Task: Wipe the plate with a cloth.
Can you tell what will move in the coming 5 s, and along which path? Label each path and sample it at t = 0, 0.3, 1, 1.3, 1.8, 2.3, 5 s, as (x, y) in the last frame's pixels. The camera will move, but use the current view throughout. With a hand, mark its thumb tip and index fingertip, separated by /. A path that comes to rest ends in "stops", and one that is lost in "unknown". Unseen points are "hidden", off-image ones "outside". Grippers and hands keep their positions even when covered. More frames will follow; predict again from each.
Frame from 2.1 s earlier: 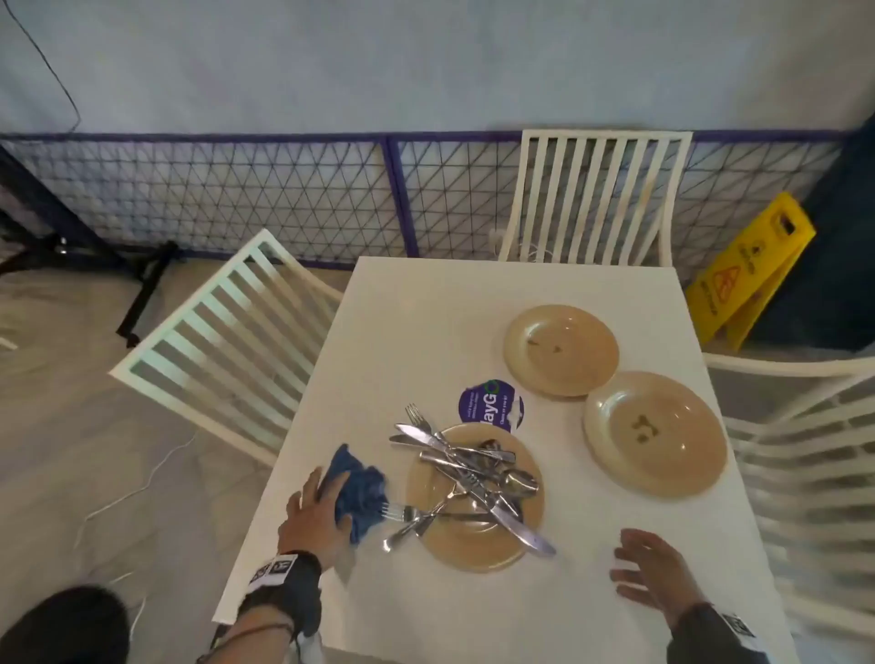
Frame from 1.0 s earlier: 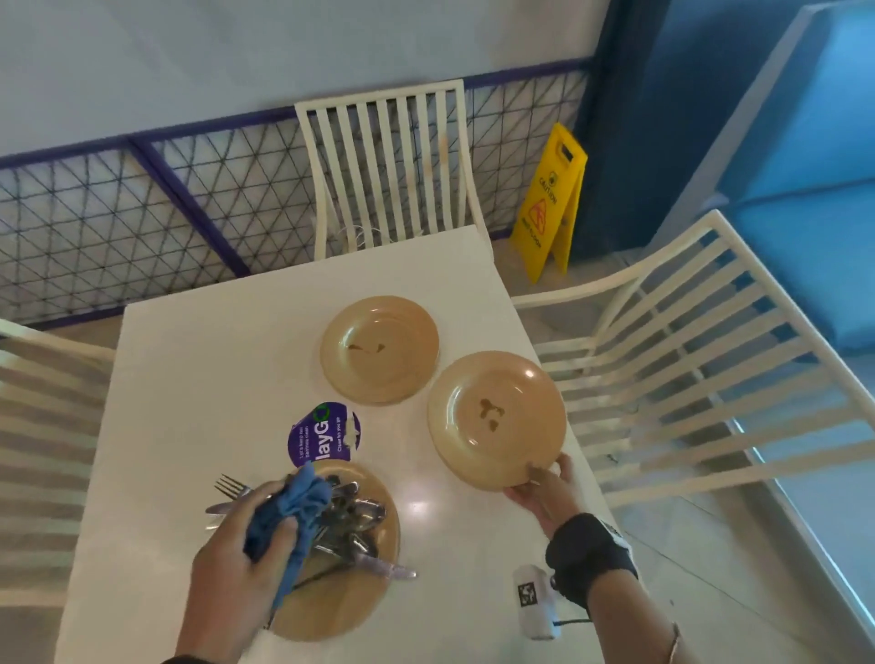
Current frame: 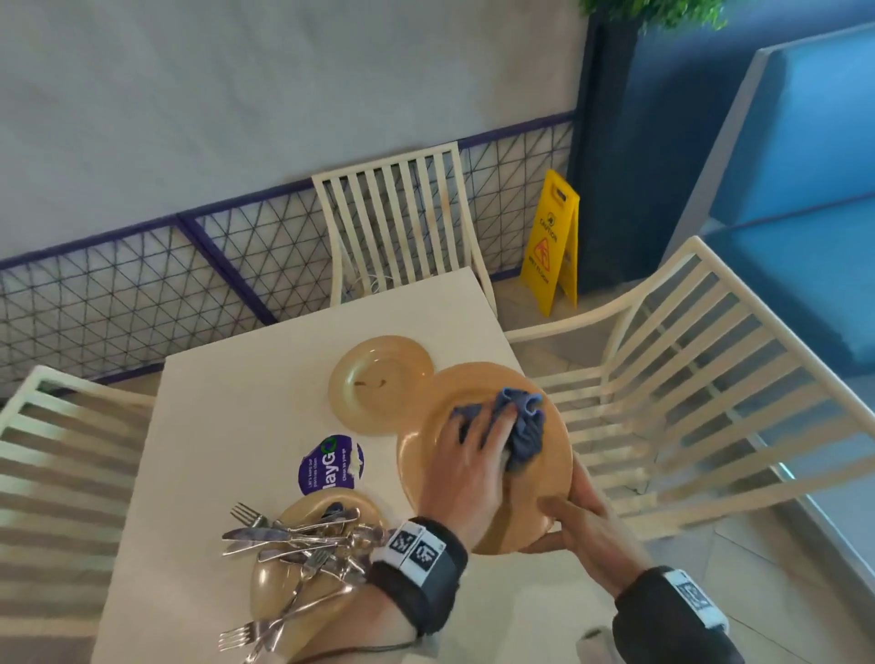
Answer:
blue cloth: (509, 424) (460, 464) (446, 404) (486, 472) (486, 459) (487, 455) (431, 555)
tan plate: (484, 457) (490, 472) (469, 467) (491, 438) (478, 427) (471, 419) (435, 478)
left hand: (500, 455)/(508, 410) (428, 510)/(454, 452) (440, 430)/(450, 377) (465, 524)/(501, 459) (470, 512)/(498, 440) (477, 502)/(508, 437) (415, 482)/(452, 488)
right hand: (539, 505)/(533, 438) (550, 513)/(535, 444) (529, 504)/(509, 441) (557, 475)/(545, 414) (544, 460)/(532, 404) (535, 455)/(525, 398) (364, 453)/(383, 467)

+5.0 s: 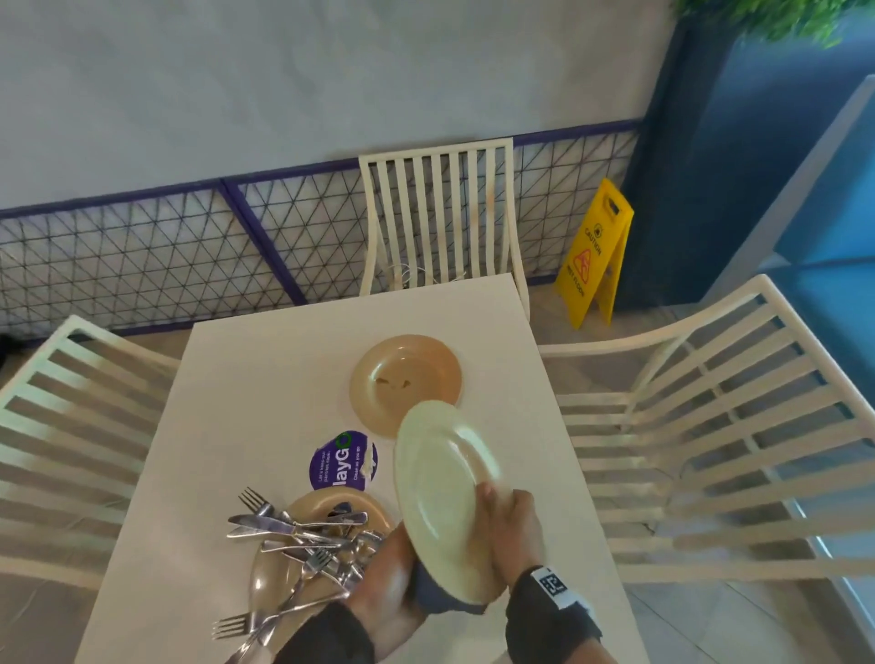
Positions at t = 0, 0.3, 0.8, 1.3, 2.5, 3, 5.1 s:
blue cloth: (444, 594) (383, 542) (341, 575) (313, 560) (455, 372) (454, 390) hidden
tan plate: (453, 501) (499, 531) (505, 569) stops
tan plate: (406, 385) (406, 385) (406, 385) (397, 381) (418, 424) (417, 469) hidden
left hand: (436, 511)/(474, 522) (380, 490)/(403, 500) (337, 527)/(355, 530) (310, 520)/(325, 521) (446, 408)/(446, 364) (447, 429)/(446, 366) unknown
right hand: (383, 462)/(400, 479) (546, 506)/(549, 504) (538, 508)/(546, 505) (452, 394)/(469, 396) (480, 480)/(471, 423) (487, 515)/(473, 456) unknown

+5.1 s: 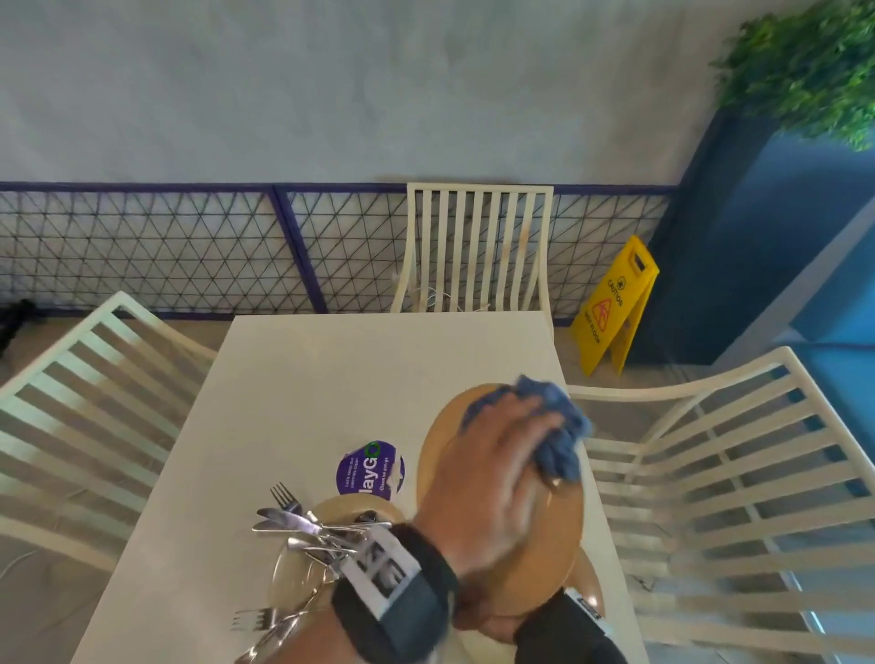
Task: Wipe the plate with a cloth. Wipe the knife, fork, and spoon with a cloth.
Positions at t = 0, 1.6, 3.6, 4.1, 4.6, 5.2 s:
blue cloth: hidden hidden (183, 599) (205, 578) (282, 488) (329, 487)
silver table knife: hidden hidden (312, 531) (303, 507) (313, 511) (375, 547)

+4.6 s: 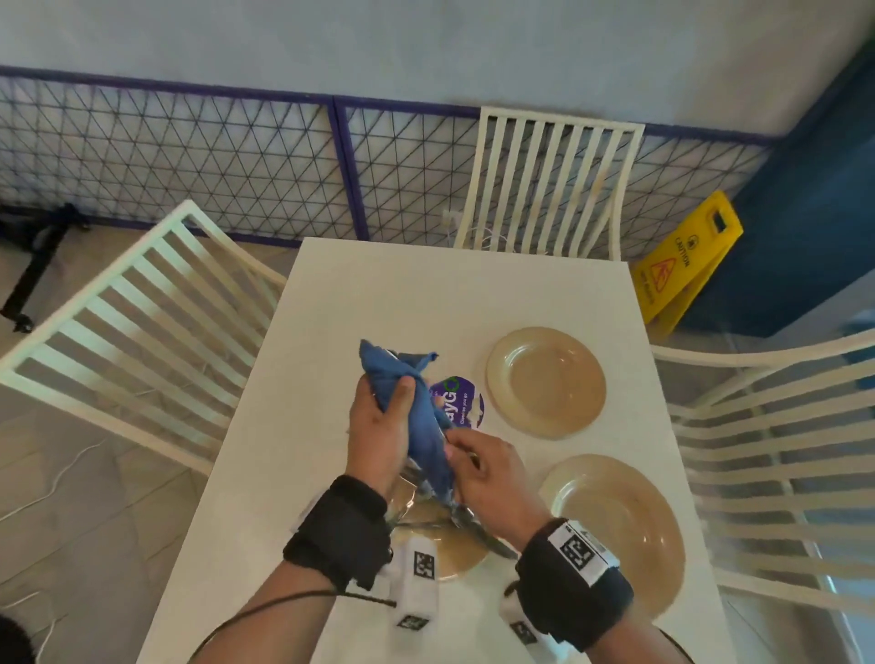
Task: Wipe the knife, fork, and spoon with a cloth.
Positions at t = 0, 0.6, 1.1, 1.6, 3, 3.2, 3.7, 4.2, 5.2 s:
blue cloth: (410, 411) (468, 415) (524, 530) (444, 544) (264, 466) (263, 469) (256, 488) (388, 401) (474, 467)
silver table knife: (440, 435) (522, 478) (513, 518) (485, 454) (383, 383) stops
silver fork: (391, 431) (391, 431) (391, 431) (391, 431) (391, 431) (391, 431) (398, 428) (427, 392) (557, 466)
left hand: (409, 372)/(399, 363) (476, 398)/(474, 391) (530, 500)/(530, 485) (472, 511)/(469, 498) (278, 461)/(277, 459) (275, 463)/(277, 459) (269, 480)/(272, 469) (396, 394)/(402, 375) (486, 453)/(490, 435)
right hand: (449, 449)/(438, 465) (540, 510)/(540, 550) (576, 480)/(562, 482) (494, 424)/(482, 436) (419, 365)/(423, 371) (393, 398)/(398, 396) (389, 405)/(385, 404) (443, 356)/(442, 352) (575, 407)/(571, 400)

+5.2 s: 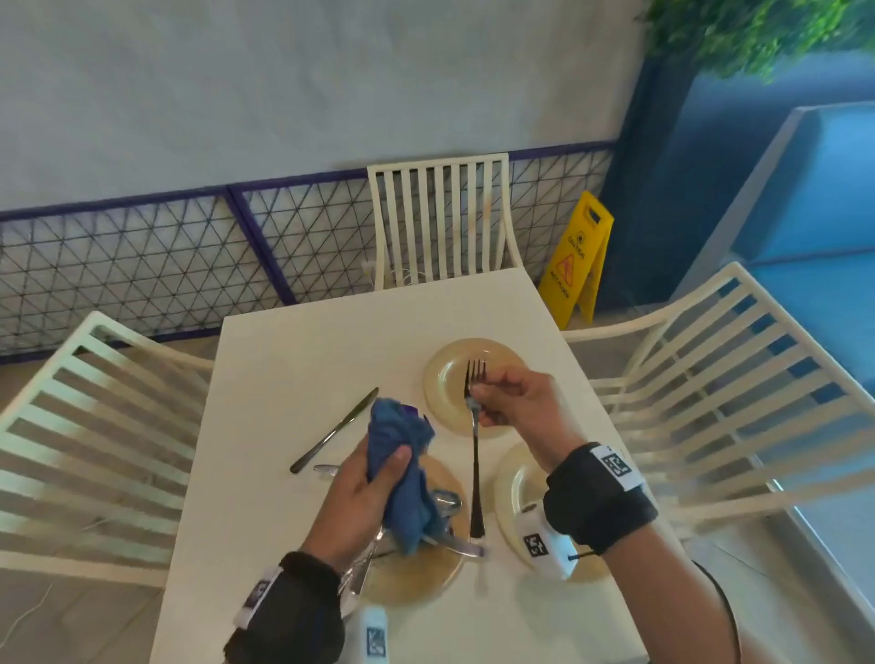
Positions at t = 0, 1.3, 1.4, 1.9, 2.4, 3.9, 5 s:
blue cloth: (403, 468) (366, 453) (331, 428) (374, 490) (324, 496) (236, 572) (274, 506)
silver fork: (476, 445) (411, 481) (407, 464) (378, 483) (356, 438) (361, 422) (361, 422)
silver table knife: (342, 472) (342, 472) (342, 472) (342, 472) (342, 472) (356, 477) (346, 437)
left hand: (408, 451)/(413, 437) (357, 406)/(354, 403) (317, 397)/(320, 392) (374, 458)/(385, 469) (333, 482)/(334, 507) (249, 550)/(254, 552) (272, 478)/(283, 478)
right hand: (476, 390)/(472, 386) (440, 515)/(445, 549) (443, 506)/(434, 546) (420, 487)/(415, 514) (351, 418)/(343, 428) (360, 474)/(363, 468) (351, 445)/(344, 438)

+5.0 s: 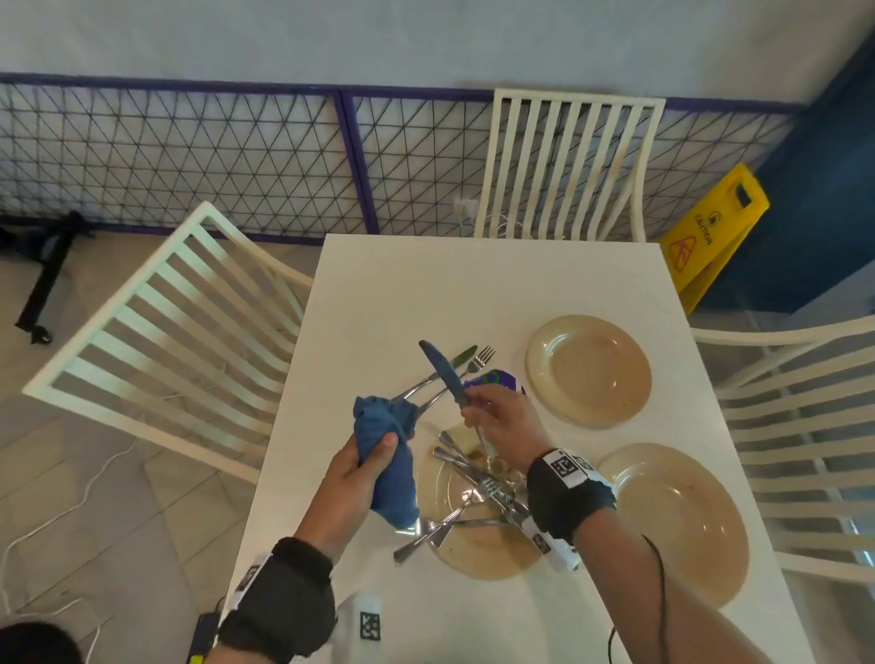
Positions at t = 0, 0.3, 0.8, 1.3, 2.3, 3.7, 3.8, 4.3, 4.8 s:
blue cloth: (390, 457) (470, 430) (516, 414) (519, 415) (491, 492) (322, 494) (322, 499) (314, 534) (390, 506)
silver table knife: (465, 401) (468, 396) (554, 447) (560, 451) (541, 392) (430, 401) stops
silver fork: (462, 523) (462, 523) (462, 523) (462, 523) (462, 523) (462, 523) (462, 523) (422, 522) (454, 490)
left hand: (395, 431)/(397, 429) (480, 402)/(482, 398) (520, 356)/(514, 370) (505, 357)/(509, 369) (525, 469)/(517, 477) (338, 486)/(335, 491) (338, 490)/(334, 497) (333, 518)/(331, 524) (392, 479)/(396, 472)
right hand: (465, 410)/(459, 400) (493, 423)/(488, 408) (579, 494)/(575, 518) (609, 520)/(592, 534) (554, 378)/(541, 390) (459, 393)/(454, 399) (445, 420)/(440, 421) (415, 528)/(400, 518) (435, 455)/(428, 453)

